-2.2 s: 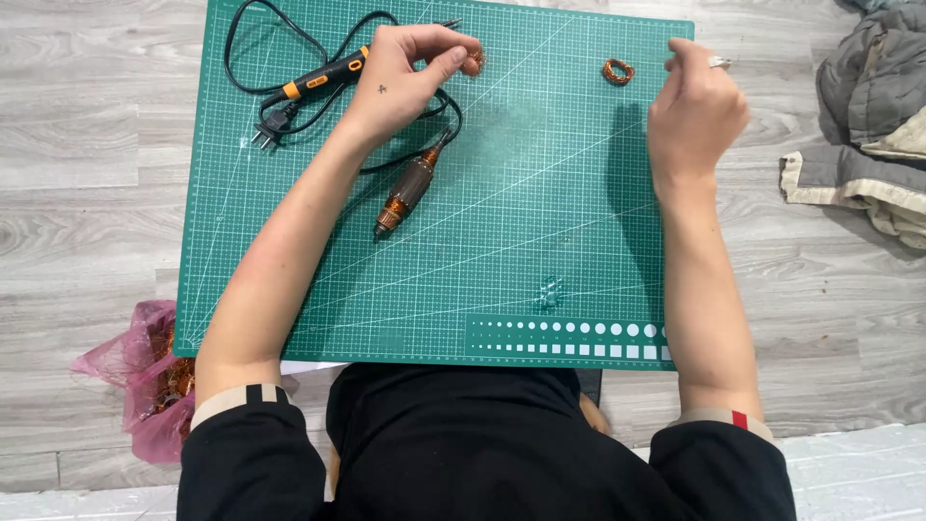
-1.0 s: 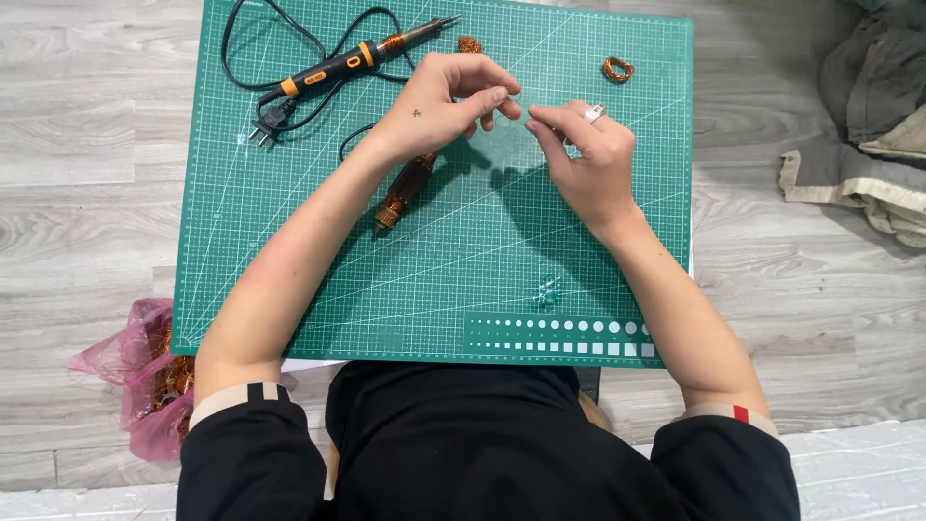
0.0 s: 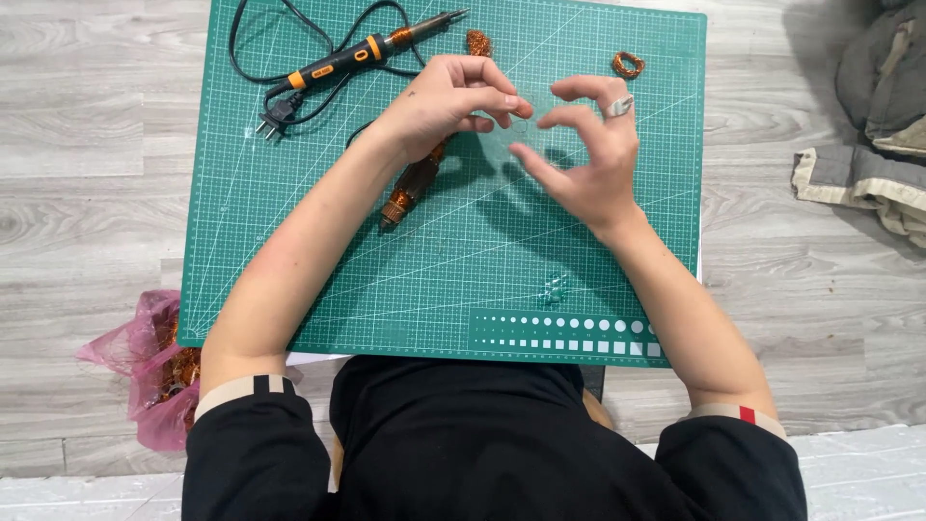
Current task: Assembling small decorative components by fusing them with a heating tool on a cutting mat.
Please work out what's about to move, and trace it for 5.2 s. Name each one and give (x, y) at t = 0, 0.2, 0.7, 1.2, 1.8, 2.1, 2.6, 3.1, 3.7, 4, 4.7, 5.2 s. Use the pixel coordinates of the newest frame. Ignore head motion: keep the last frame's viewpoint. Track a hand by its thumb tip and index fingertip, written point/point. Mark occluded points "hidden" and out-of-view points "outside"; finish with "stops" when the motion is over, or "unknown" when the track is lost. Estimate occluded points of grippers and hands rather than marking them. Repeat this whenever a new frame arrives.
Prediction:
thin strand of copper wire: (527, 116) (524, 110) (529, 114) (521, 125) (524, 136) (526, 141) (528, 130) (539, 121) stops
left hand: (518, 107)/(514, 102) (517, 107)/(513, 101) (513, 100)/(512, 97) (487, 127)/(525, 115) (493, 127)/(524, 125) (495, 127)/(521, 126) (509, 110)/(518, 109) (503, 108)/(517, 108) (512, 134)/(517, 128) (506, 121)/(512, 125) (512, 135)/(527, 135) (516, 116)/(516, 117)
right hand: (515, 142)/(542, 129) (524, 129)/(538, 113) (539, 122)/(540, 120) (523, 134)/(531, 128) (575, 129)/(542, 105) (530, 153)/(523, 135) (541, 131)/(553, 123) (566, 127)/(569, 119) (563, 127)/(566, 120) (575, 112)/(577, 77) (539, 127)/(533, 122) (549, 139)/(557, 94)

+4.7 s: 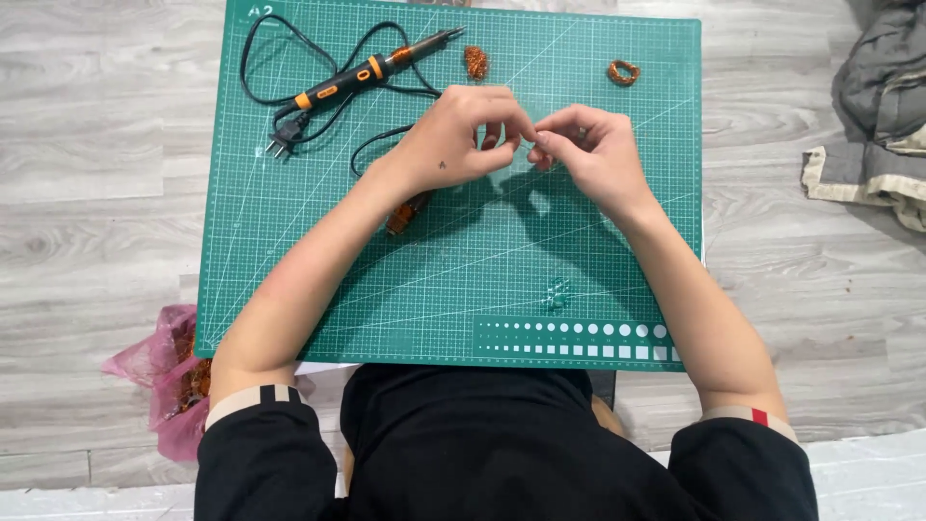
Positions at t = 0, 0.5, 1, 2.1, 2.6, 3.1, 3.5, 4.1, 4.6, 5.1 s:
left hand: (511, 147)/(526, 146) (515, 129)/(515, 129) (519, 138)/(528, 131) (515, 127)/(524, 119) (521, 146)/(530, 137) (515, 137)/(528, 118) (517, 134)/(523, 127) (515, 120)/(525, 116) (520, 122)/(527, 133) (520, 133)/(523, 147)
right hand: (538, 138)/(532, 133) (548, 149)/(554, 106) (550, 133)/(546, 122) (539, 141)/(539, 136) (540, 131)/(544, 131) (572, 125)/(565, 87) (579, 103)/(555, 114) (560, 126)/(557, 118) (554, 147)/(564, 105) (573, 110)/(569, 106)

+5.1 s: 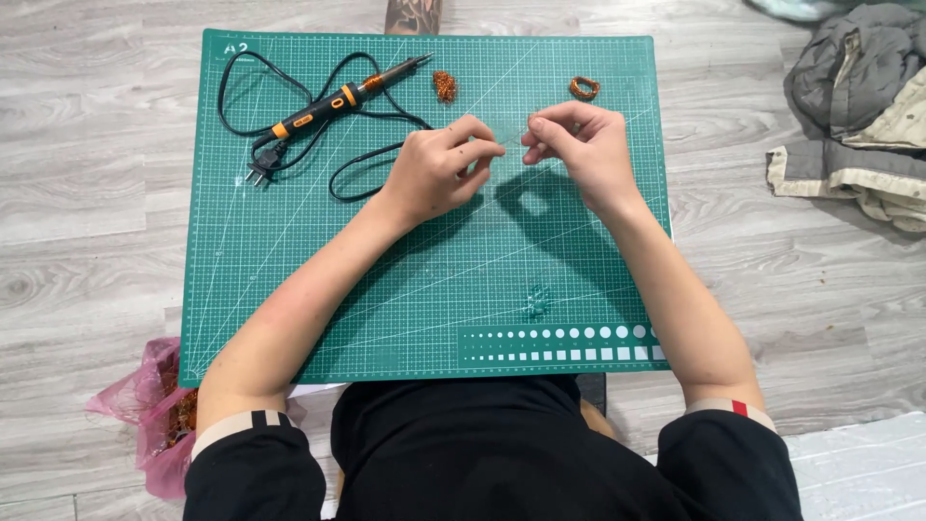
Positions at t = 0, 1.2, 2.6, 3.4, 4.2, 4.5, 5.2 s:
left hand: (487, 147)/(491, 160) (479, 119)/(478, 123) (492, 149)/(502, 139) (492, 140)/(493, 137) (499, 142)/(505, 138) (500, 140)/(507, 133) (481, 137)/(499, 133)
right hand: (536, 124)/(532, 120) (525, 143)/(512, 134) (519, 134)/(517, 139) (526, 131)/(528, 125) (520, 140)/(521, 131) (520, 145)/(523, 130) (519, 135)/(528, 132)

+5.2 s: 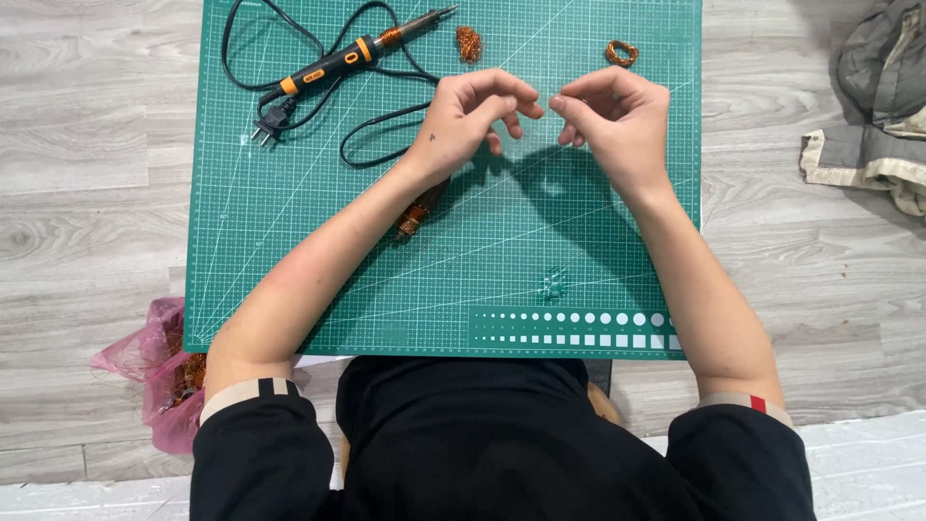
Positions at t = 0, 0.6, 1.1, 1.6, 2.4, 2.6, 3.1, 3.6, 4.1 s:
left hand: (512, 103)/(534, 98) (533, 118)/(536, 117) (530, 114)/(533, 112) (531, 120)/(532, 123) (529, 120)/(532, 125) (530, 119)/(532, 126) (523, 129)/(532, 126) (528, 124)/(530, 131) (518, 120)/(521, 126)
right hand: (555, 102)/(566, 99) (560, 107)/(567, 97) (557, 108)/(561, 98) (560, 101)/(567, 90) (558, 104)/(556, 85) (560, 103)/(556, 85) (563, 103)/(559, 85) (552, 114)/(553, 84) (559, 104)/(561, 54)

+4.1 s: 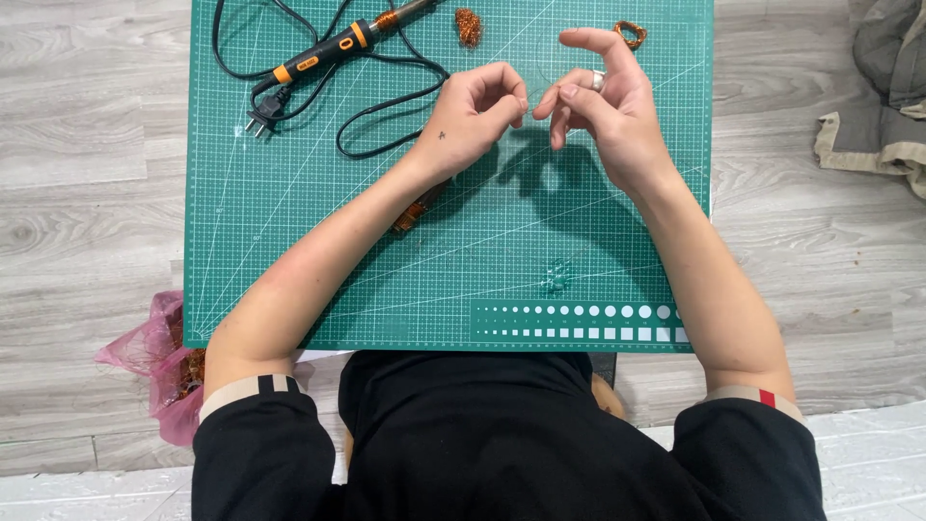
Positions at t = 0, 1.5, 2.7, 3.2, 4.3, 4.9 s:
left hand: (519, 104)/(523, 111) (528, 90)/(525, 98) (521, 84)/(515, 93) (509, 75)/(508, 85) (532, 42)/(533, 49) (553, 85)/(545, 92)
right hand: (563, 87)/(565, 33) (557, 97)/(568, 105) (567, 93)/(560, 69) (568, 100)/(570, 104) (622, 69)/outside (572, 77)/(575, 65)

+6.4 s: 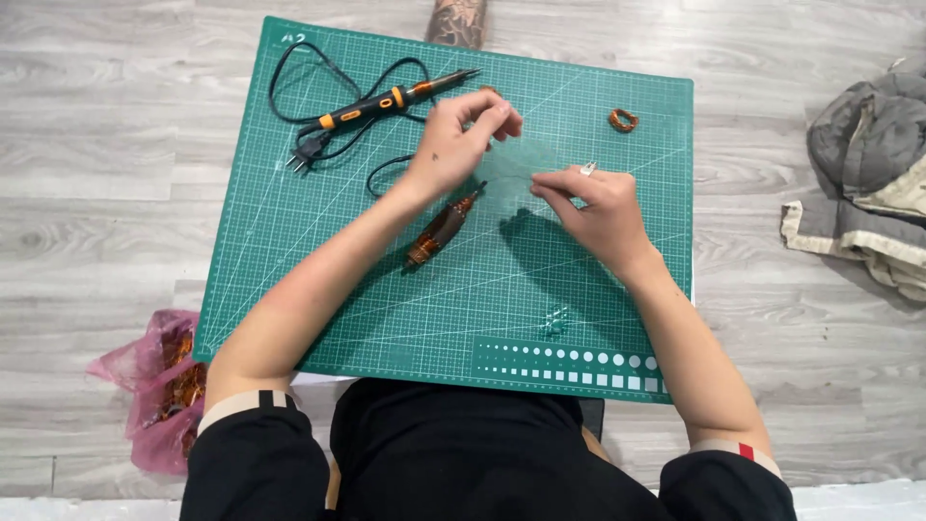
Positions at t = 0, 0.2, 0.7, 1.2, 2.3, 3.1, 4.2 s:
dark brown screwdriver wrapped in copper wire: (443, 227) (443, 227) (452, 220) (437, 196) (459, 223) (462, 229) (474, 256)
thin strand of copper wire: (514, 175) (511, 197) hidden hidden hidden hidden hidden
left hand: (506, 110)/(520, 129) (473, 188)/(481, 155) (466, 221)/(472, 193) (455, 197)/(459, 166) (482, 225)/(495, 200) (485, 231)/(490, 212) (492, 260)/(505, 250)
right hand: (539, 189)/(536, 178) (529, 194)/(527, 195) (548, 178)/(538, 173) (567, 193)/(570, 191) (564, 166)/(537, 158) (552, 174)/(526, 149) (513, 222)/(514, 228)

